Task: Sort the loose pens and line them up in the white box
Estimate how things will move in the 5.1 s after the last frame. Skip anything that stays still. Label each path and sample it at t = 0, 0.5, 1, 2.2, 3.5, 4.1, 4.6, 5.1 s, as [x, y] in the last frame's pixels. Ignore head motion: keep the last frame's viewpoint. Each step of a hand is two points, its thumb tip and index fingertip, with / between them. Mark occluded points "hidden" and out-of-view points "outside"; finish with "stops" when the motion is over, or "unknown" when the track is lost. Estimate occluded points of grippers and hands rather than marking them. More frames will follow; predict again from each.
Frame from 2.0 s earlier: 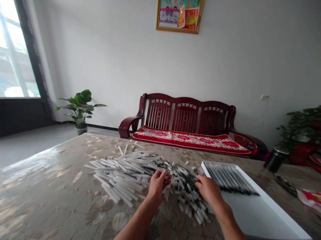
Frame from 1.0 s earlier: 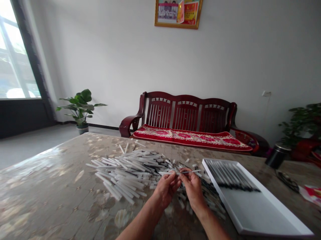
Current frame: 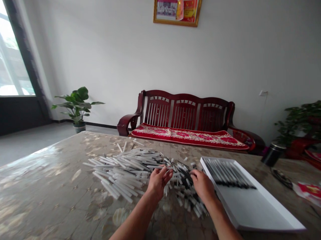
white gel pen: [165, 172] [166, 173] [167, 174] [173, 174] [176, 176] [176, 175] [176, 175] [168, 173]
left hand: [167, 166]/[163, 167] [170, 168]/[166, 169] [171, 168]/[168, 170] [176, 171]/[173, 171] [178, 172]/[175, 173] [179, 173]/[176, 174] [179, 173]/[176, 175] [170, 165]/[168, 170]
right hand: [192, 176]/[189, 176] [199, 183]/[193, 181] [198, 185]/[193, 184] [182, 175]/[181, 174] [184, 173]/[182, 180] [185, 172]/[183, 181] [182, 173]/[182, 181] [183, 183]/[181, 186]

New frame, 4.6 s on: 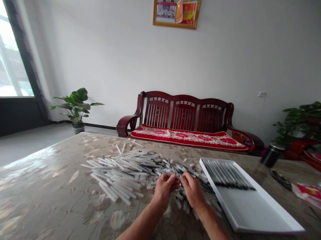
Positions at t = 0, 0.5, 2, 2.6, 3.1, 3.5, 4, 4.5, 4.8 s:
white gel pen: [175, 176] [167, 175] [180, 175] [180, 177] [188, 171] [226, 169] [235, 168] [233, 171] [240, 176]
left hand: [177, 174]/[175, 176] [168, 167]/[167, 171] [172, 176]/[174, 175] [174, 176]/[176, 177] [176, 178]/[176, 176] [171, 176]/[172, 173] [169, 174]/[170, 172] [158, 167]/[158, 164] [145, 163]/[145, 160]
right hand: [181, 175]/[181, 183] [181, 185]/[180, 187] [189, 175]/[186, 175] [184, 178]/[182, 176] [189, 169]/[187, 169] [223, 162]/[221, 164] [233, 169]/[233, 171] [231, 167]/[228, 167] [189, 168]/[184, 167]

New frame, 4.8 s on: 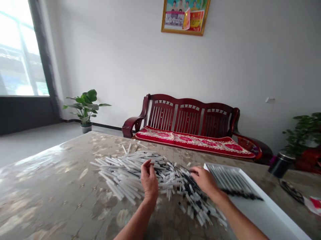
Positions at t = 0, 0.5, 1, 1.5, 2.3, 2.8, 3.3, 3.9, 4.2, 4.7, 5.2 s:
white gel pen: hidden hidden hidden [172, 174] [168, 173] [178, 181] [171, 178] [170, 178] [171, 177] [176, 175] [176, 176]
left hand: [151, 165]/[151, 162] [141, 164]/[142, 160] [150, 165]/[152, 162] [174, 171]/[173, 174] [169, 167]/[167, 171] [185, 181]/[180, 181] [174, 171]/[170, 172] [176, 172]/[171, 173] [178, 173]/[173, 173] [180, 175]/[176, 174] [179, 176]/[176, 174]
right hand: [193, 172]/[189, 171] [164, 170]/[162, 168] [172, 173]/[169, 171] [180, 176]/[176, 174] [185, 180]/[180, 177] [190, 178]/[186, 165] [201, 184]/[197, 183] [198, 187]/[193, 187] [189, 177]/[187, 175] [185, 177]/[184, 175] [184, 178]/[184, 175]

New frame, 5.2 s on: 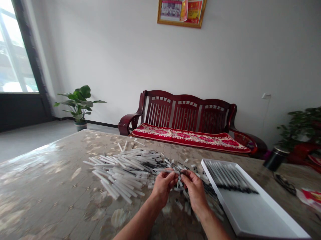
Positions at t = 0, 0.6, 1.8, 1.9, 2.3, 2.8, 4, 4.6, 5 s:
white gel pen: [173, 173] [173, 173] [174, 174] [174, 174] [175, 174] [174, 174] [179, 174] stops
left hand: [176, 173]/[173, 172] [178, 173]/[174, 173] [180, 175]/[176, 175] [181, 175]/[177, 175] [181, 176]/[177, 176] [178, 172]/[174, 174] [171, 174]/[172, 176] [176, 180]/[176, 181] [173, 180]/[172, 179]
right hand: [181, 174]/[181, 172] [182, 175]/[180, 176] [182, 174]/[182, 182] [183, 174]/[182, 183] [183, 174]/[181, 182] [182, 174]/[181, 183] [190, 170]/[190, 171] [183, 175]/[183, 176] [190, 171]/[190, 172]

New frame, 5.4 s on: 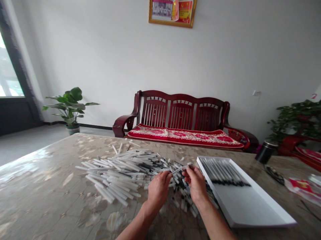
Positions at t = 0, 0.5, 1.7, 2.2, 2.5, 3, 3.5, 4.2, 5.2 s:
white gel pen: [178, 171] [178, 172] [228, 160] [240, 170] [237, 171] [240, 173] stops
translucent white pen barrel: hidden hidden hidden hidden hidden hidden hidden [153, 172] [162, 174]
left hand: [169, 175]/[171, 178] [170, 176]/[171, 177] [171, 176]/[170, 170] [169, 174]/[170, 171] [166, 172]/[167, 170] [152, 165]/[153, 162] [142, 165]/[146, 159] [146, 164]/[152, 164] [158, 167]/[160, 171]
right hand: [186, 166]/[186, 167] [183, 168]/[184, 170] [226, 158]/[224, 161] [239, 170]/[238, 172] [239, 169]/[236, 169] [188, 171]/[185, 170] [145, 166]/[142, 169] [158, 175]/[157, 174] [174, 175]/[171, 173]

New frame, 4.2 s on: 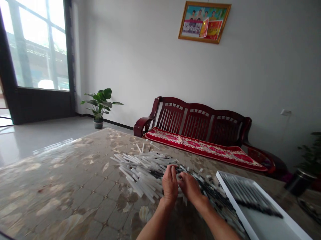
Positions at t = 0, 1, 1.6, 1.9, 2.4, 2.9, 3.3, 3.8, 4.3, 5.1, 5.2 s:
translucent white pen barrel: [177, 177] [185, 181] [180, 168] [184, 171] [185, 175] [183, 178] [197, 184] [199, 181] [184, 176] [187, 177] [187, 177]
thin black pen refill: hidden [187, 197] [187, 197] [187, 191] [214, 182] [211, 182] [202, 185] hidden hidden hidden hidden
left hand: [172, 168]/[177, 168] [182, 172]/[183, 177] [181, 171]/[181, 169] [181, 175]/[184, 171] [183, 178]/[186, 176] [184, 180]/[187, 178] [193, 185]/[197, 182] [192, 180]/[194, 184] [188, 172]/[185, 177] stops
right hand: [179, 181]/[178, 180] [197, 185]/[192, 182] [200, 199]/[189, 192] [191, 195]/[185, 196] [224, 182]/[217, 183] [220, 181]/[215, 183] [207, 180]/[195, 180] [211, 179]/[203, 180] [202, 192]/[200, 191] [200, 184]/[197, 181] [199, 184]/[198, 183]

